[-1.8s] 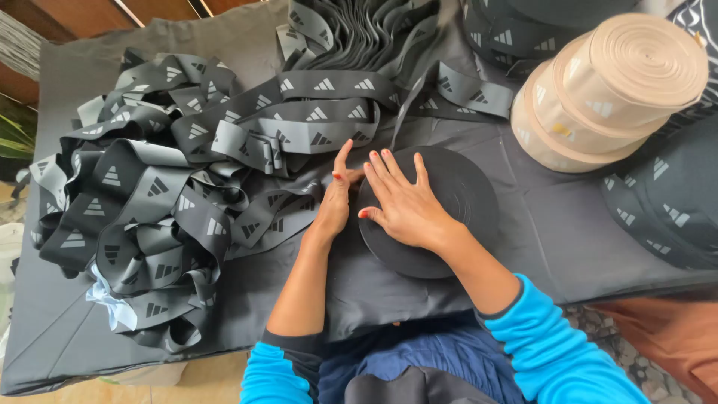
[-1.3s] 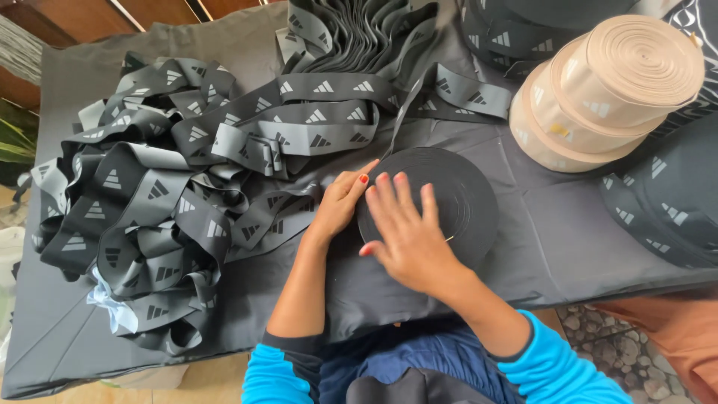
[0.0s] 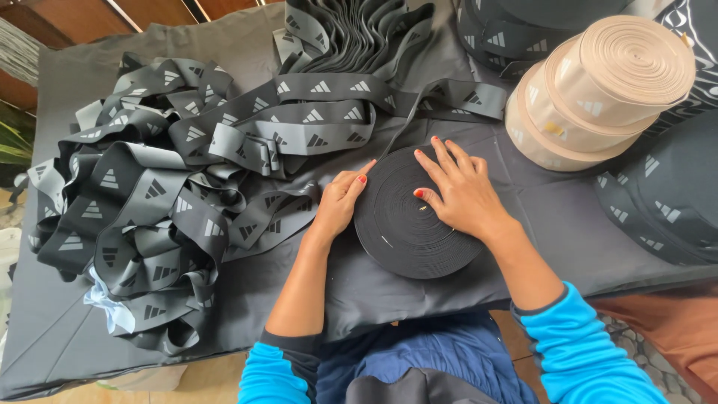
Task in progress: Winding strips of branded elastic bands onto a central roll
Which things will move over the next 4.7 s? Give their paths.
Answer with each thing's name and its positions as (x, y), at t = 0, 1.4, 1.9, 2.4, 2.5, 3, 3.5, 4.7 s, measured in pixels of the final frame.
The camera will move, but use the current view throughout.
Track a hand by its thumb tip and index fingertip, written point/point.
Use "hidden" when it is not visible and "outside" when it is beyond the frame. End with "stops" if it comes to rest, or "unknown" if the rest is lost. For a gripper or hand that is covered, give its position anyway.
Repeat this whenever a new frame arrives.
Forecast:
left hand: (366, 177)/(374, 161) (365, 178)/(374, 163) (363, 178)/(373, 161) (366, 177)/(374, 162) (367, 178)/(376, 162) (371, 173)/(382, 160) (375, 162)/(385, 163) (381, 166)/(390, 156)
right hand: (418, 191)/(419, 152) (420, 182)/(420, 149) (431, 185)/(447, 155) (423, 182)/(419, 149) (422, 182)/(417, 150) (415, 177)/(416, 147) (400, 189)/(403, 144) (421, 190)/(426, 155)

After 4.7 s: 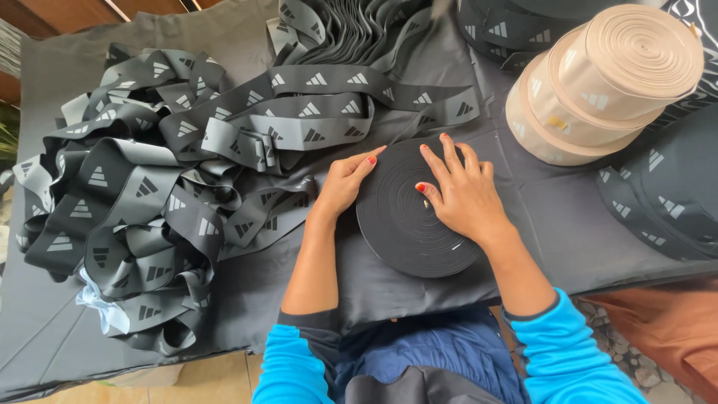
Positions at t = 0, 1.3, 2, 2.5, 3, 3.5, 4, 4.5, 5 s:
right hand: (419, 184)/(425, 149) (415, 201)/(411, 158) (420, 196)/(426, 158) (415, 198)/(415, 152) (413, 198)/(430, 152) (412, 202)/(414, 152) (412, 201)/(429, 156) (412, 206)/(416, 153) (414, 202)/(431, 160)

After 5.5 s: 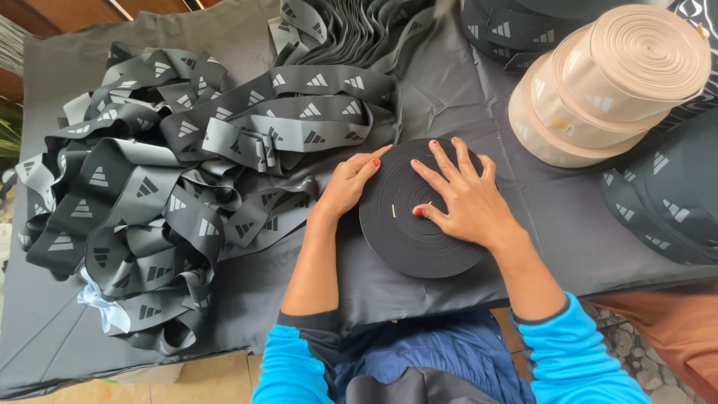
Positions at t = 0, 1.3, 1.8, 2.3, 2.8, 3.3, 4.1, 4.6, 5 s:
loose black-grey logo elastic strip: (353, 83) (350, 88) (350, 90) (353, 101) (403, 75) (367, 109) (446, 55) (454, 79) (459, 81)
right hand: (415, 209)/(415, 163) (420, 210)/(429, 157) (413, 200)/(419, 159) (358, 114)/(377, 99) (520, 48)/(529, 24) (331, 140)/(337, 63) outside (453, 98)/(469, 56) (468, 118)/(462, 109)

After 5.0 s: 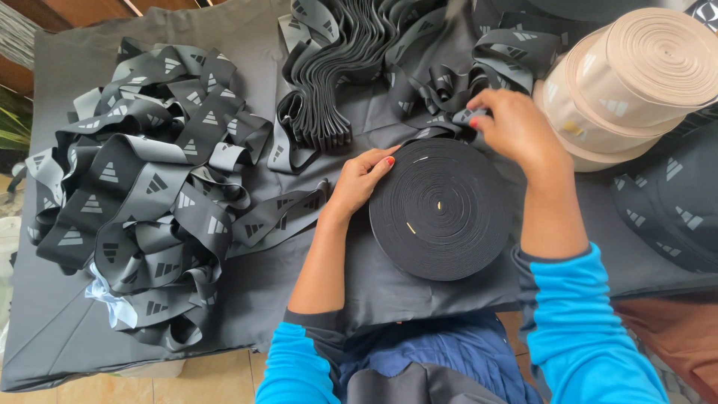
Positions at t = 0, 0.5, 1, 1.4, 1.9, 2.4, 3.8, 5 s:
loose black-grey logo elastic strip: (471, 84) (478, 85) (478, 85) (478, 85) (478, 85) (478, 85) (449, 96) (469, 73)
right hand: (479, 121)/(473, 112) (430, 195)/(437, 154) (428, 197)/(431, 155) (433, 192)/(453, 150) (424, 192)/(436, 141) (441, 176)/(469, 130) (422, 110)/(419, 92) (457, 131)/(455, 115)

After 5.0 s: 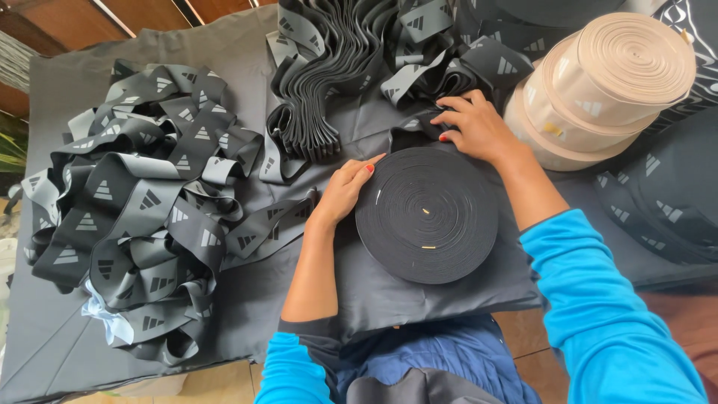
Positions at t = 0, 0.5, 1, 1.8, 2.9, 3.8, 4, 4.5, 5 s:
right hand: (441, 136)/(439, 121) (449, 117)/(442, 109) (468, 156)/(470, 126) (427, 212)/(451, 170) (416, 199)/(422, 152) (423, 205)/(440, 164) (423, 203)/(430, 161) (373, 195)/(385, 150) (420, 178)/(446, 141)

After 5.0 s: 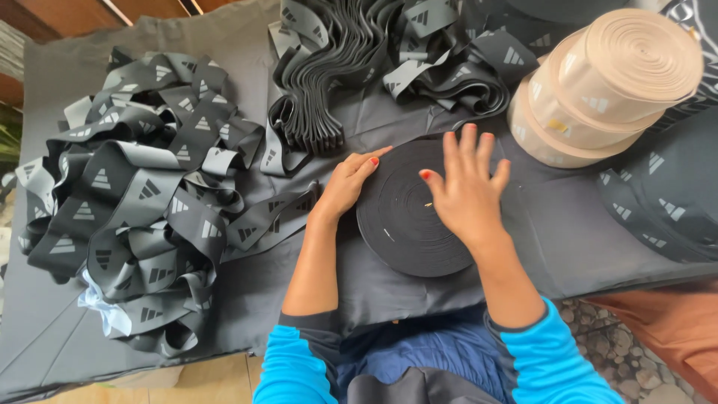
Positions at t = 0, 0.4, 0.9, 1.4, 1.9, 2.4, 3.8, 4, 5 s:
right hand: (425, 172)/(451, 135) (433, 186)/(454, 153) (426, 186)/(431, 147) (430, 197)/(447, 162) (426, 196)/(424, 159) (429, 192)/(441, 161) (429, 209)/(448, 169) (428, 211)/(443, 168) (433, 201)/(441, 168)

